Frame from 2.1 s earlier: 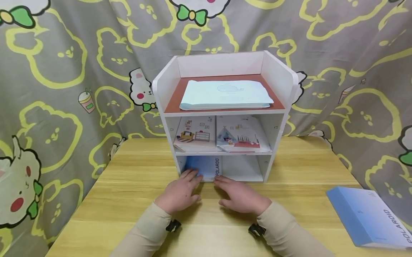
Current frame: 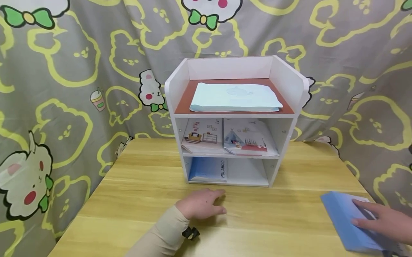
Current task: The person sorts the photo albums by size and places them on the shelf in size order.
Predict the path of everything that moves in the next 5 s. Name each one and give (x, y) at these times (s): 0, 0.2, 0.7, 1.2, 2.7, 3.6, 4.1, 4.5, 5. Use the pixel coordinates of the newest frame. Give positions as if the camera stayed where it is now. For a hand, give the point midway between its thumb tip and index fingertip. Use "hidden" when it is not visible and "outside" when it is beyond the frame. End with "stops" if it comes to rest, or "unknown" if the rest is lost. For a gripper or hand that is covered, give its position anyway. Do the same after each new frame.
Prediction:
blue Polaroid photo album: hidden (331, 219) (290, 217) (260, 215) (251, 207) (254, 188) (255, 188) (256, 187) (254, 179)
left hand: (228, 204) (227, 203) (227, 204) (228, 204) (238, 197) (248, 195) (243, 228) (243, 229) (243, 220)

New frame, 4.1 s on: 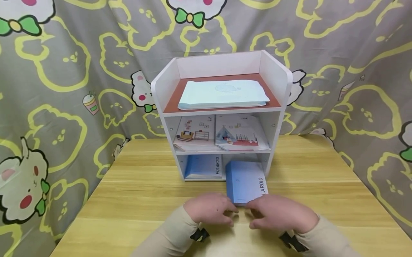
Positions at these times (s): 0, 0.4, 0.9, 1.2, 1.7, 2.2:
blue Polaroid photo album: (247, 183) (247, 182) (246, 174) (245, 172) (244, 167) (244, 165)
left hand: (236, 223) (237, 223) (236, 214) (235, 213) (237, 205) (240, 199)
right hand: (247, 221) (247, 224) (247, 215) (248, 211) (250, 197) (250, 194)

